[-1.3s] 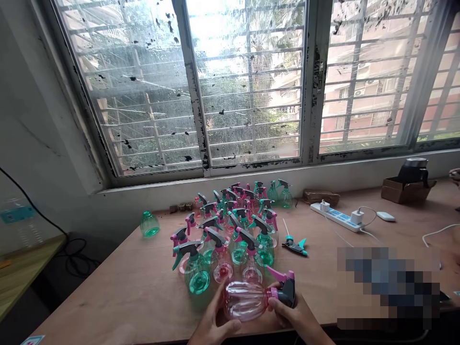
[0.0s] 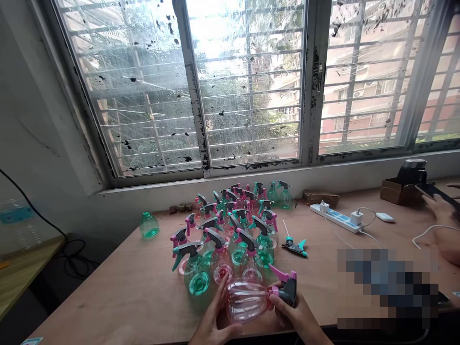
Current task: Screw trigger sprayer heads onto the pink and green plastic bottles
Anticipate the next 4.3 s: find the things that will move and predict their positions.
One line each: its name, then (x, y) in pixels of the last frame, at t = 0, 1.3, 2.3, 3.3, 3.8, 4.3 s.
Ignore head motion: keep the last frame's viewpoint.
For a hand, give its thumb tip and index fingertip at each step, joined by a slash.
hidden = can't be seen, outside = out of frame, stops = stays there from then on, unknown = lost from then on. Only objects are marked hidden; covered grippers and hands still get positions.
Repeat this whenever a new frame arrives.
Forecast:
left hand: (242, 328)/(230, 273) (239, 330)/(230, 276) (238, 326)/(232, 277) (230, 318)/(230, 278) stops

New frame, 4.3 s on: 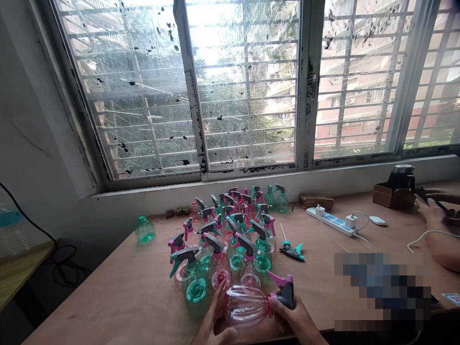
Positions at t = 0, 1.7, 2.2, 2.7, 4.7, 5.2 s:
pink translucent plastic bottle: (247, 306) (233, 331) (234, 333) (221, 330) (173, 287) (173, 287)
pink and grey trigger sprayer head: (285, 291) outside outside (244, 301) (162, 266) (162, 266)
left hand: (231, 328)/(228, 280) (198, 307)/(213, 294) (207, 338)/(208, 301) (218, 340)/(200, 302) unknown
right hand: (271, 297)/(273, 303) outside/(259, 329) outside/(266, 331) (300, 335)/(285, 295) (288, 256)/(288, 247) unknown

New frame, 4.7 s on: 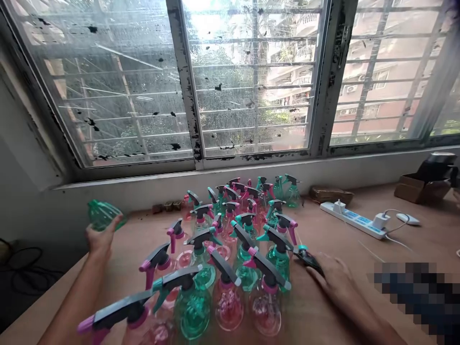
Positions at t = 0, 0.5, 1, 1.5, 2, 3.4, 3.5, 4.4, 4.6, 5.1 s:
teal and grey trigger sprayer head: (308, 259) (315, 273) (330, 302) outside outside outside outside outside outside outside

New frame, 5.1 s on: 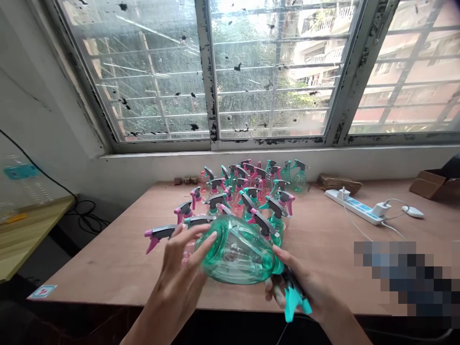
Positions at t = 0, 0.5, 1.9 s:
green translucent plastic bottle: (236, 251) (237, 250) (227, 276)
teal and grey trigger sprayer head: (293, 289) (289, 286) (294, 304)
right hand: (270, 244)/(261, 265) (275, 257)/(271, 259) (263, 308)/(267, 283)

